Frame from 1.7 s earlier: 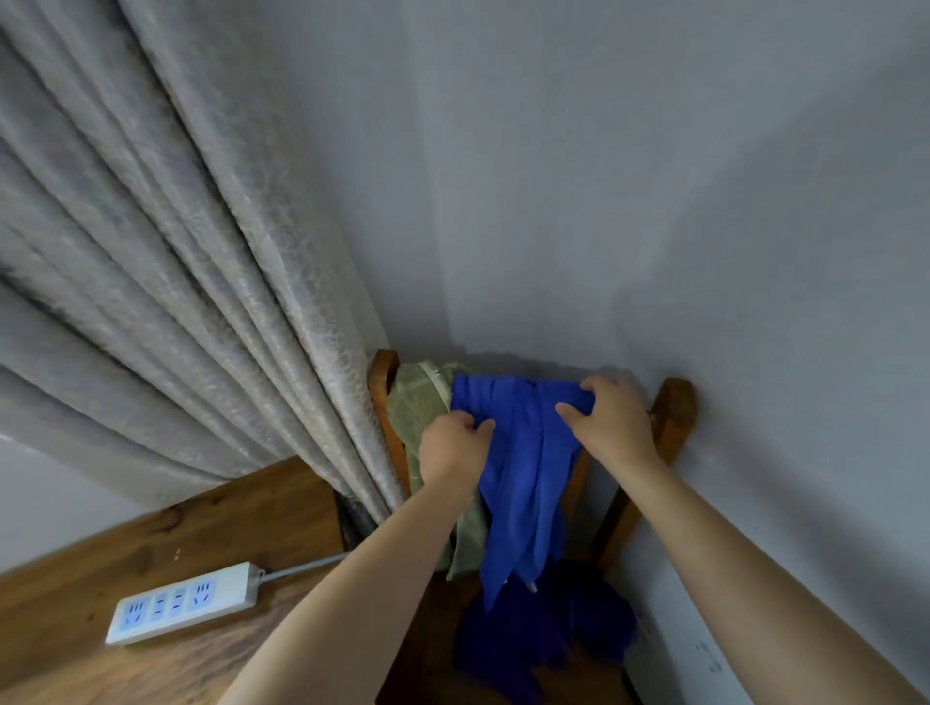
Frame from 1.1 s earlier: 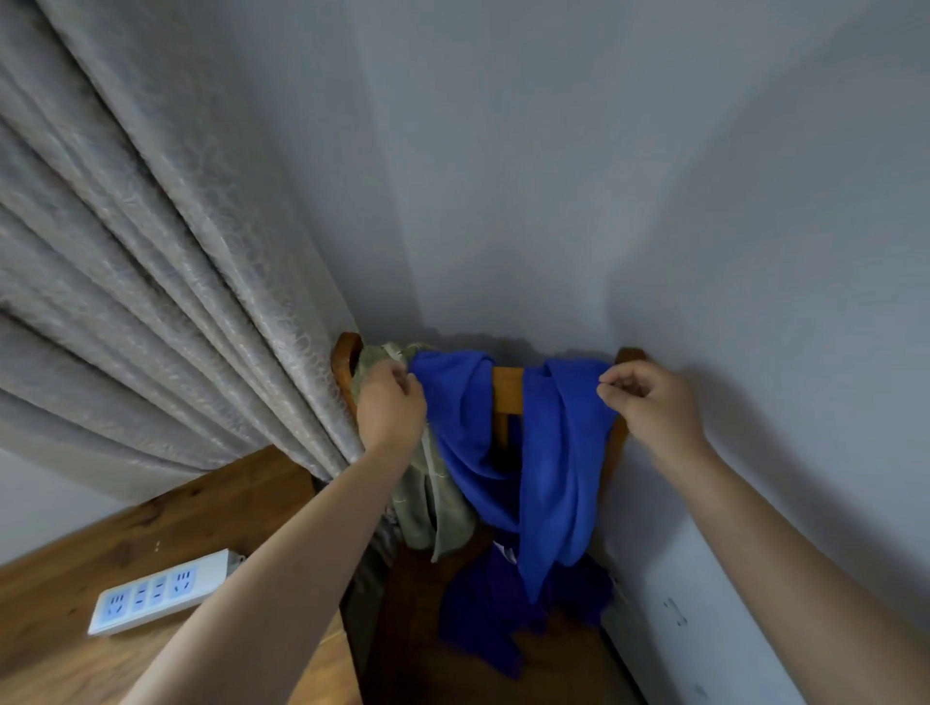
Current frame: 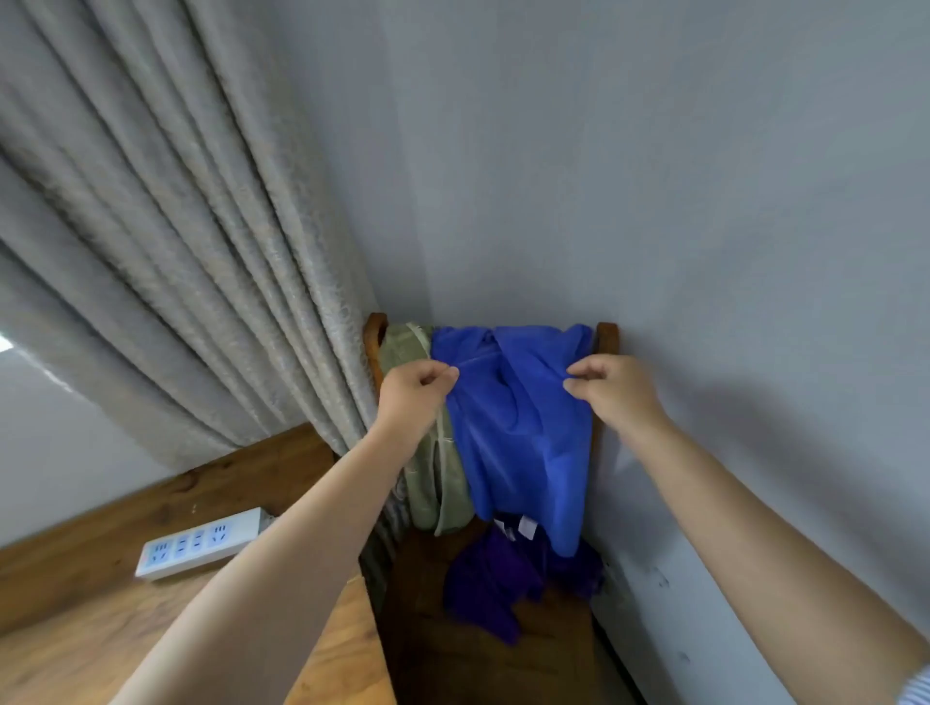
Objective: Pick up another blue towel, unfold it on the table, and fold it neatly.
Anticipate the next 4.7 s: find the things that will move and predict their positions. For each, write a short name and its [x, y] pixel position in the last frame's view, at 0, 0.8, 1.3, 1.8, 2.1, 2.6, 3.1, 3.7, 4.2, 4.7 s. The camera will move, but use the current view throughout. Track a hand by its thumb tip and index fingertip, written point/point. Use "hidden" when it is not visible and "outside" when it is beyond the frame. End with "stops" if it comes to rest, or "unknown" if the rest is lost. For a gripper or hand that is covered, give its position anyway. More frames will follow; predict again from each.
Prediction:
blue towel with white tag: [523, 429] outside outside outside outside outside outside outside outside outside
left hand: [452, 366]/[461, 382] outside outside outside outside outside outside outside outside outside
right hand: [562, 380]/[559, 368] outside outside outside outside outside outside outside outside outside

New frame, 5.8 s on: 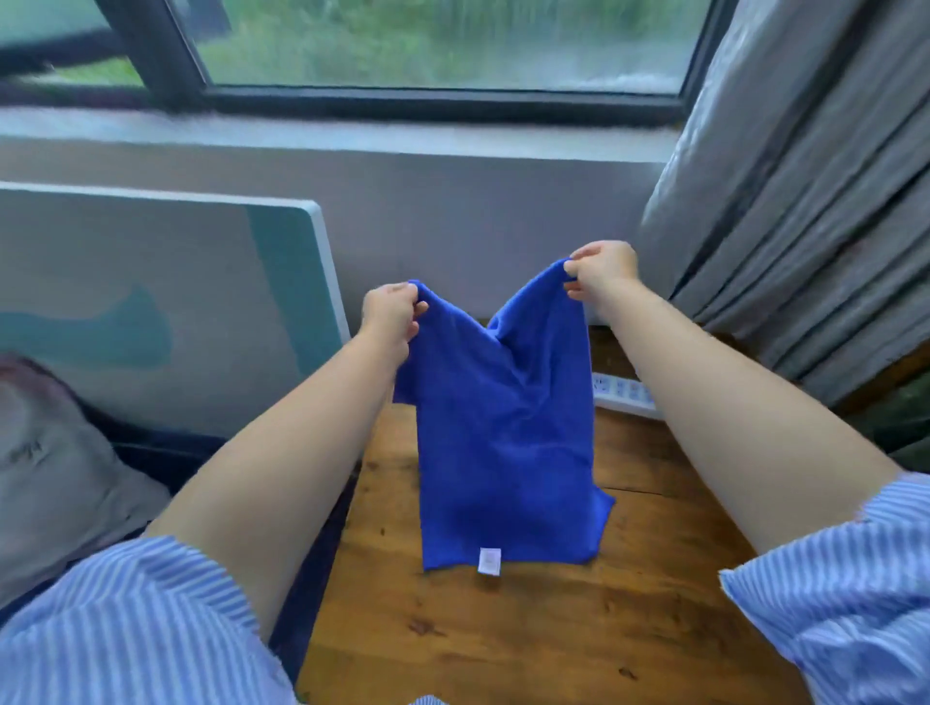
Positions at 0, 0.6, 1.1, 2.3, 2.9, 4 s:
blue towel with white tag: [504, 429] [492, 274] [492, 469] [501, 580] [511, 579] [517, 551]
left hand: [410, 295]/[417, 287] [363, 227]/[370, 228] [387, 537]/[377, 534] [404, 488]/[411, 475] [406, 502]/[411, 496] [438, 426]/[439, 428]
right hand: [571, 273]/[566, 264] [623, 220]/[612, 223] [603, 565]/[612, 564] [575, 484]/[585, 475] [584, 482]/[577, 470] [625, 458]/[621, 458]

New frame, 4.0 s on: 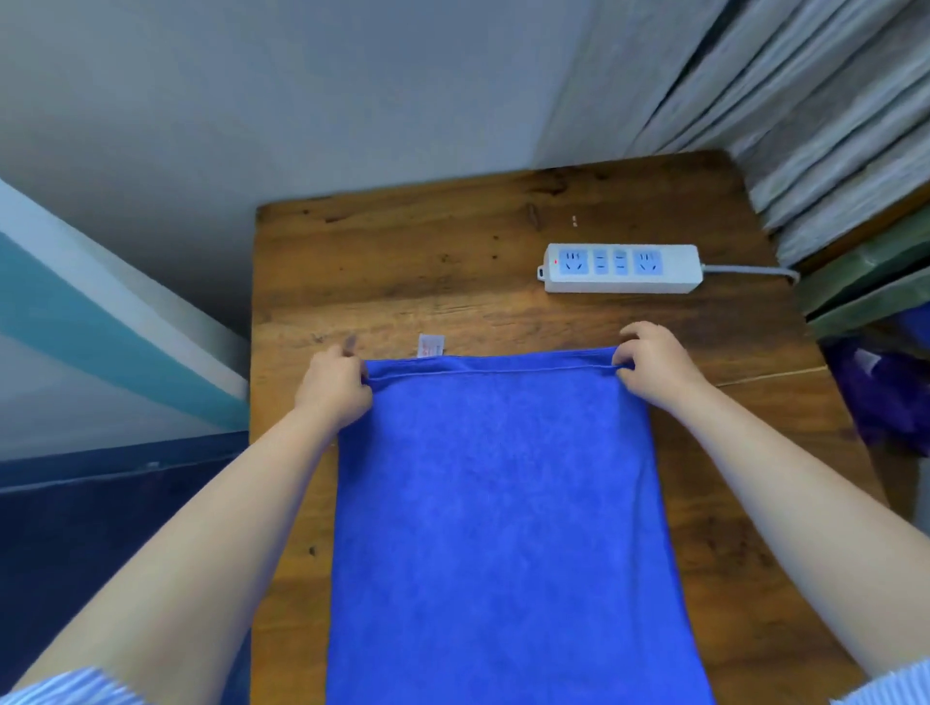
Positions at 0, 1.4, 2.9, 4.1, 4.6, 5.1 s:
blue towel with white tag: [506, 523] [485, 246] [361, 245] [468, 591] [462, 566] [450, 544]
left hand: [354, 380]/[358, 378] [92, 50]/[159, 48] outside/[11, 248] outside [379, 502]/[370, 457] [388, 413]/[377, 373]
right hand: [623, 364]/[616, 361] outside [682, 184]/[665, 182] outside [474, 533]/[467, 505] [419, 417]/[421, 371]

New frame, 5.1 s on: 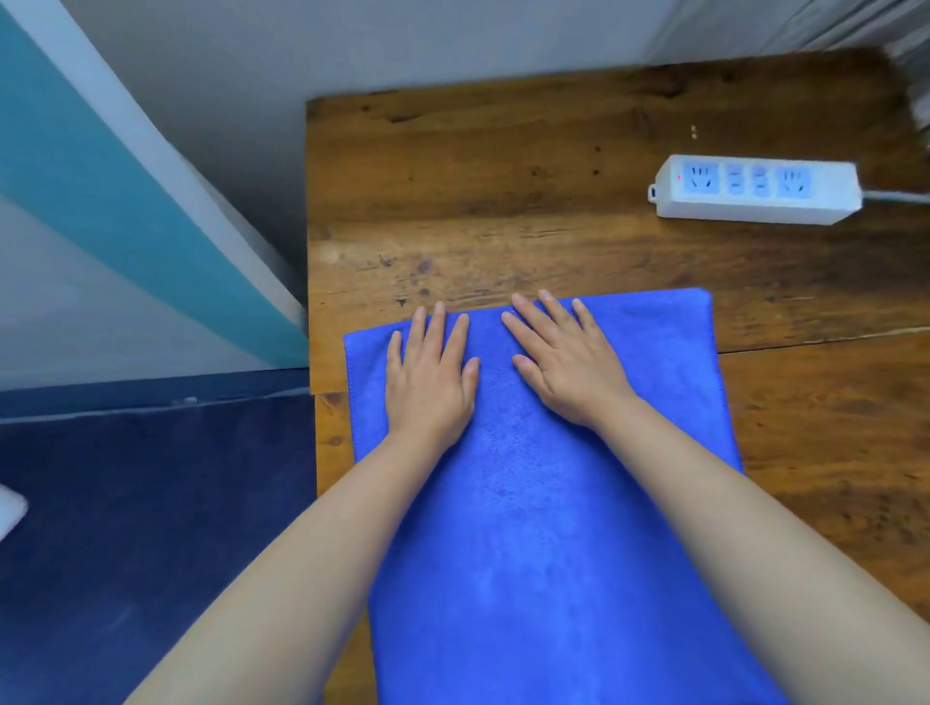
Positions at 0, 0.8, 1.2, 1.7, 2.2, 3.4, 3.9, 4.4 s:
blue towel with white tag: [545, 501] [560, 498] [559, 495] [554, 492] [563, 512] [615, 653] [614, 674] [610, 681]
left hand: [473, 351]/[455, 305] [472, 333]/[444, 287] [420, 391]/[387, 344] [533, 616]/[487, 565] [444, 398]/[428, 341] [469, 692]/outside outside/[450, 673] outside
right hand: [518, 355]/[507, 306] [563, 317]/[562, 280] [623, 354]/[620, 304] [654, 567]/[646, 514] [660, 349]/[639, 296] [778, 581]/[764, 564] [866, 658]/[858, 650] outside

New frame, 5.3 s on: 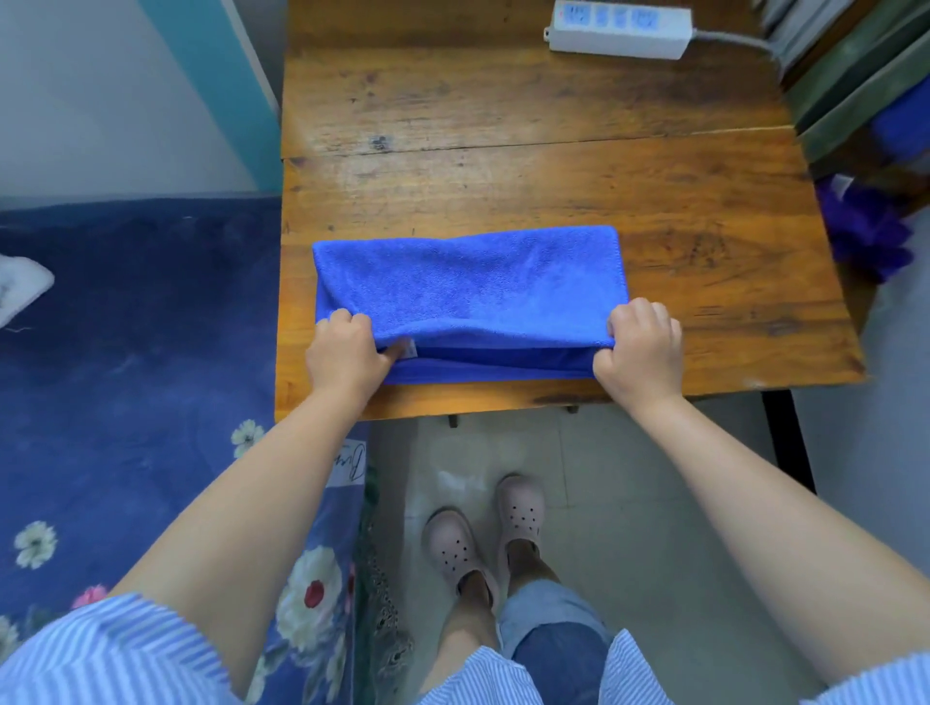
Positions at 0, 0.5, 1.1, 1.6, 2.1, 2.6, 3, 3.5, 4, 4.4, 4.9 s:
left hand: [403, 335]/[359, 332] [377, 342]/[345, 326] [383, 328]/[335, 295] [330, 384]/[339, 381] [347, 398]/[328, 404] [340, 284]/[328, 259] [348, 252]/[346, 270] [351, 232]/[347, 245] [456, 287]/[443, 276] [401, 386]/[407, 352] [416, 388]/[392, 380]
right hand: [619, 362]/[616, 346] [624, 377]/[618, 362] [639, 327]/[635, 314] [620, 369]/[607, 366] [611, 392]/[608, 392] [598, 290]/[592, 292] [600, 254]/[589, 269] [594, 251]/[589, 245] [494, 249]/[492, 235] [543, 350]/[546, 347] [519, 378]/[543, 382]

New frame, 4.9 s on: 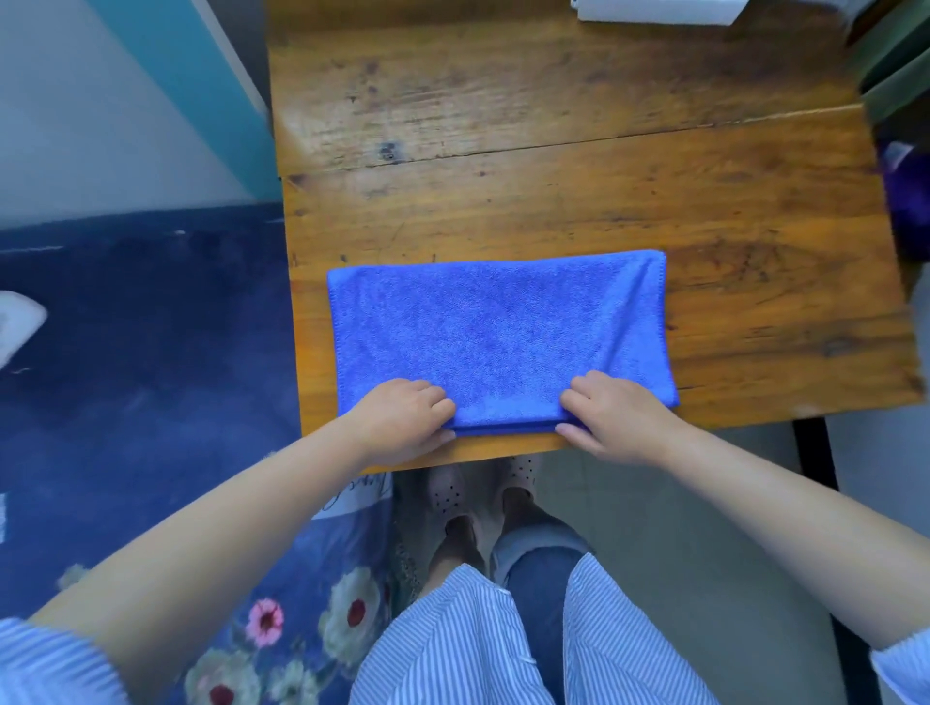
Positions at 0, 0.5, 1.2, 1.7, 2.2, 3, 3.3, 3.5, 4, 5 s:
blue towel with white tag: [501, 343] [501, 344] [501, 344] [498, 347] [498, 344] [497, 310] [478, 311] [443, 315] [417, 323] [418, 324]
left hand: [451, 436]/[425, 429] [448, 298]/[430, 253] [461, 388]/[443, 351] [473, 385]/[454, 349] [506, 335]/[487, 285] [499, 293]/[476, 243] [449, 313]/[428, 286] [377, 356]/[370, 341] [334, 408]/[343, 412] [373, 389]/[363, 358]
right hand: [560, 424]/[585, 424] [491, 310]/[490, 279] [557, 385]/[572, 351] [654, 364]/[692, 347] [624, 354]/[638, 353] [627, 290]/[631, 286] [556, 276]/[553, 261] [447, 297]/[449, 272] [356, 338]/[365, 317] [426, 289]/[421, 256]

